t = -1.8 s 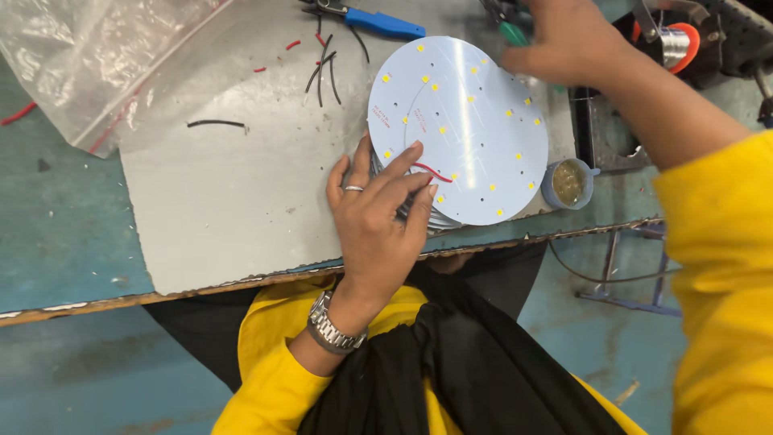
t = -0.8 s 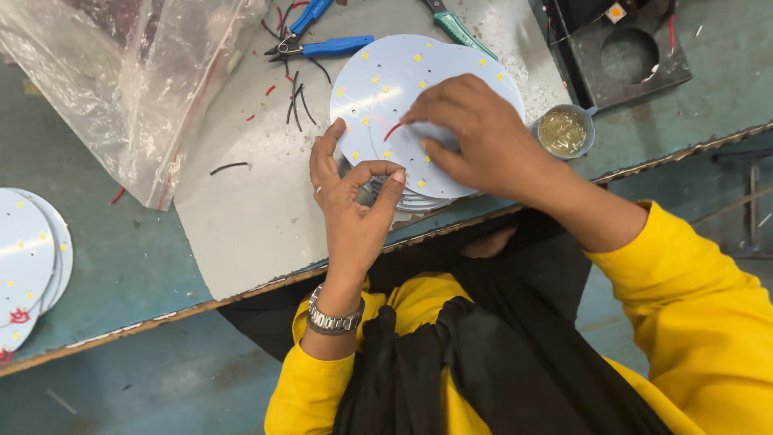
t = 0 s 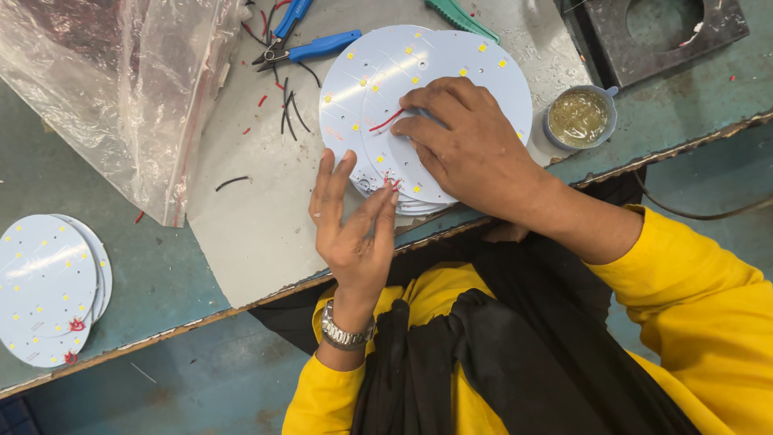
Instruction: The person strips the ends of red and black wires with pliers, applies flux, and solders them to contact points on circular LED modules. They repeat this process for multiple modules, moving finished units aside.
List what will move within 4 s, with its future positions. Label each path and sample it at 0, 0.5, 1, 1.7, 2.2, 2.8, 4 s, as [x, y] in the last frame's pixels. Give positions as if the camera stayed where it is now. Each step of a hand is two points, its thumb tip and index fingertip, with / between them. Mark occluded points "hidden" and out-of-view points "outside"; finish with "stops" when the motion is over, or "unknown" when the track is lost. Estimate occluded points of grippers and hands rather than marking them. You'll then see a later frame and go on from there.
small blue flux cup: [580, 118] [580, 118] [580, 118] [580, 118] [472, 143] [414, 157] [444, 130]
left hand: [392, 197]/[391, 186] [393, 193]/[392, 184] [392, 193]/[391, 182] [389, 195]/[389, 184] [402, 192]/[401, 178] [415, 193]/[413, 175] [419, 197]/[414, 181]
right hand: [419, 145]/[403, 126] [431, 146]/[415, 120] [621, 116]/[652, 88] [557, 161]/[630, 67] [484, 177]/[522, 70] [455, 181]/[393, 93] [479, 162]/[459, 33]

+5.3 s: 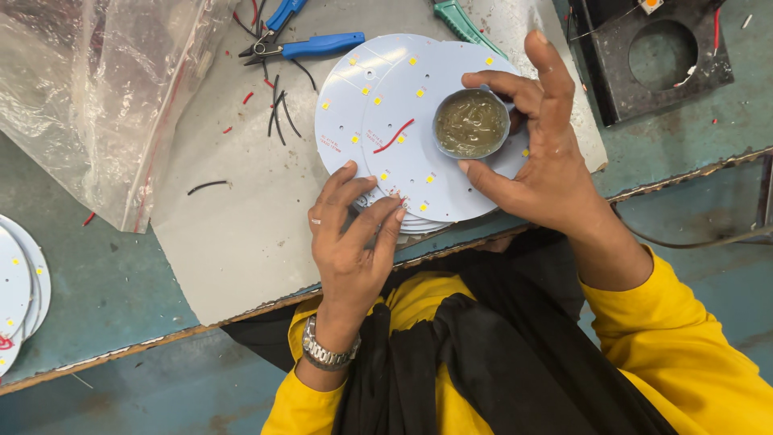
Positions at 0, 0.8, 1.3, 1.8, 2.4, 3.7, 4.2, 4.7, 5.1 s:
blue soldering iron: hidden hidden hidden hidden outside [759, 129] [582, 177] [568, 191] [654, 140]
left hand: [398, 213]/[394, 202] [397, 211]/[394, 198] [394, 211]/[389, 201] [397, 206]/[394, 195] [392, 207]/[391, 197] [401, 203]/[397, 191] stops
right hand: [466, 165]/[539, 41] [543, 162]/[666, 66] outside outside outside [769, 108]/[727, 111] [547, 162]/[542, 138] [520, 169]/[516, 146] [644, 128]/[660, 94]

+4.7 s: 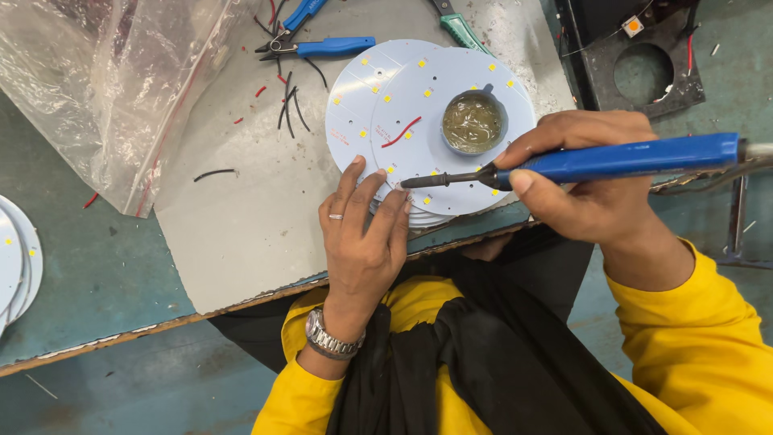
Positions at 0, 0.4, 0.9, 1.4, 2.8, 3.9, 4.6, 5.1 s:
blue soldering iron: [574, 164] [633, 140] [573, 137] [537, 139] [577, 157] [620, 126] [535, 172] [533, 178]
left hand: [404, 204]/[401, 189] [403, 206]/[400, 192] [385, 210]/[383, 198] [366, 223]/[361, 209] [344, 232]/[335, 220] [394, 221]/[377, 204] [399, 222]/[378, 205] [400, 222]/[377, 206]
right hand: [517, 171]/[514, 150] [628, 139]/[641, 111] [585, 160]/[578, 125] [555, 158]/[542, 121] [557, 147]/[556, 138] [638, 117]/[617, 113] [493, 176]/[497, 156] [487, 181]/[488, 161]

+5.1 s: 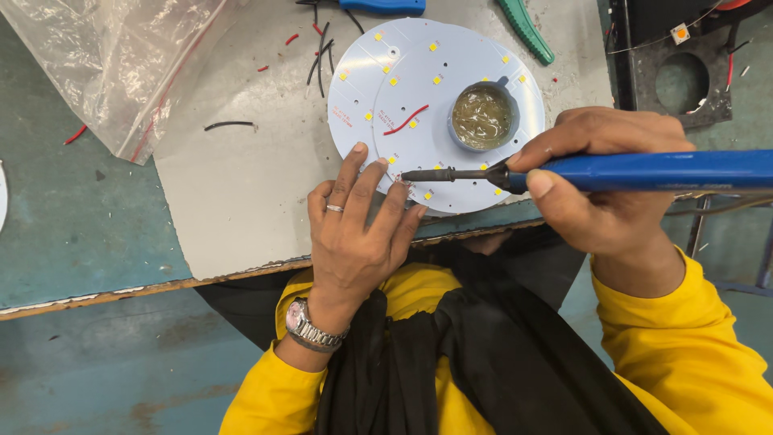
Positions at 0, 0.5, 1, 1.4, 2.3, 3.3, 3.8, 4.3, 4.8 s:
blue soldering iron: [586, 173] [599, 164] [598, 163] [620, 163] [582, 55] [548, 96] [580, 127] [772, 151] hidden
left hand: [419, 204]/[399, 185] [418, 206]/[399, 186] [417, 206]/[399, 186] [416, 206]/[397, 187] [353, 216]/[347, 196] [358, 220]/[349, 199] [370, 220]/[355, 195] [379, 208]/[356, 179] [267, 204]/[280, 227]
right hand: [538, 170]/[536, 150] [560, 163]/[555, 143] [565, 167]/[556, 147] [603, 165]/[616, 144] [506, 112]/[556, 63] [510, 159]/[523, 120] [546, 170]/[559, 140] [732, 132]/[752, 106] unknown

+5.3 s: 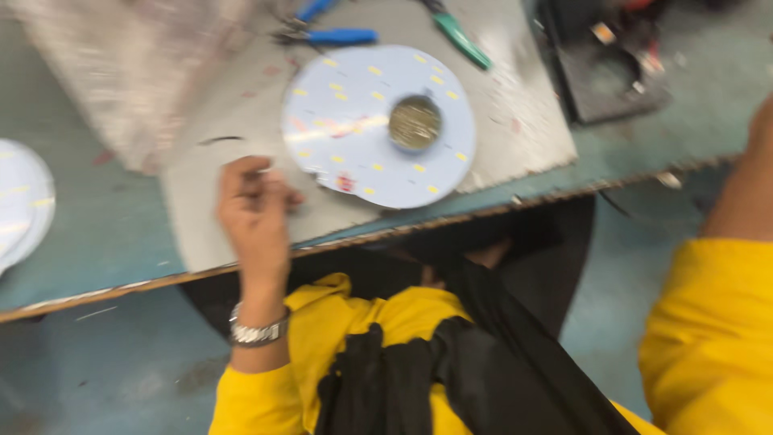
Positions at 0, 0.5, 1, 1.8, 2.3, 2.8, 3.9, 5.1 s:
round white LED board with red leads: [399, 133] [399, 133] [399, 133] [399, 133] [409, 136] [356, 148] outside outside
short red wire: [353, 128] [353, 128] [358, 118] [271, 71] [291, 103] hidden hidden [319, 239]
small blue flux cup: [414, 123] [414, 123] [426, 112] [525, 83] hidden hidden [537, 88] [537, 88]
left hand: [273, 176]/[273, 173] [315, 162]/[311, 149] [349, 128]/[345, 127] [276, 97]/[289, 89] [334, 141]/[304, 122] [264, 128]/[274, 132] outside [324, 252]/[331, 245]
right hand: [763, 24]/outside [467, 155]/[478, 100] [413, 141]/[422, 69] [495, 99]/[532, 13] [427, 140]/[444, 80] [457, 63]/[461, 24] [432, 206]/[435, 130] unknown

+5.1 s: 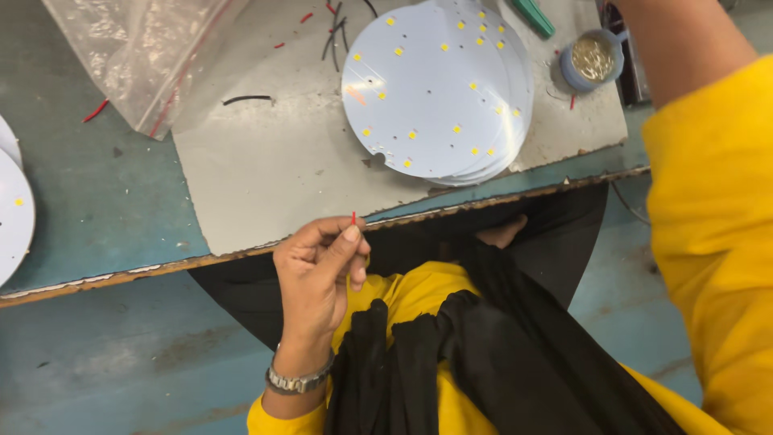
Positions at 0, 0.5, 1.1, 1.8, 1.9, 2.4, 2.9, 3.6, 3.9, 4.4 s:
short red wire: [354, 220] [370, 231] [447, 260] [499, 253] [500, 254] [498, 257] [501, 251] [520, 285] [527, 276] [539, 262]
green-handled wire stripper: [529, 13] [601, 100] [683, 198] [512, 281] [513, 281] [515, 280] [516, 275] [529, 301] [586, 275] [532, 287]
left hand: [352, 233]/[358, 225] [368, 247]/[373, 234] [440, 264]/[442, 262] [493, 259]/[491, 257] [492, 260]/[492, 259] [491, 262]/[490, 260] [496, 257]/[494, 256] [513, 289]/[511, 288] [495, 284]/[487, 290] [544, 274]/[525, 268]

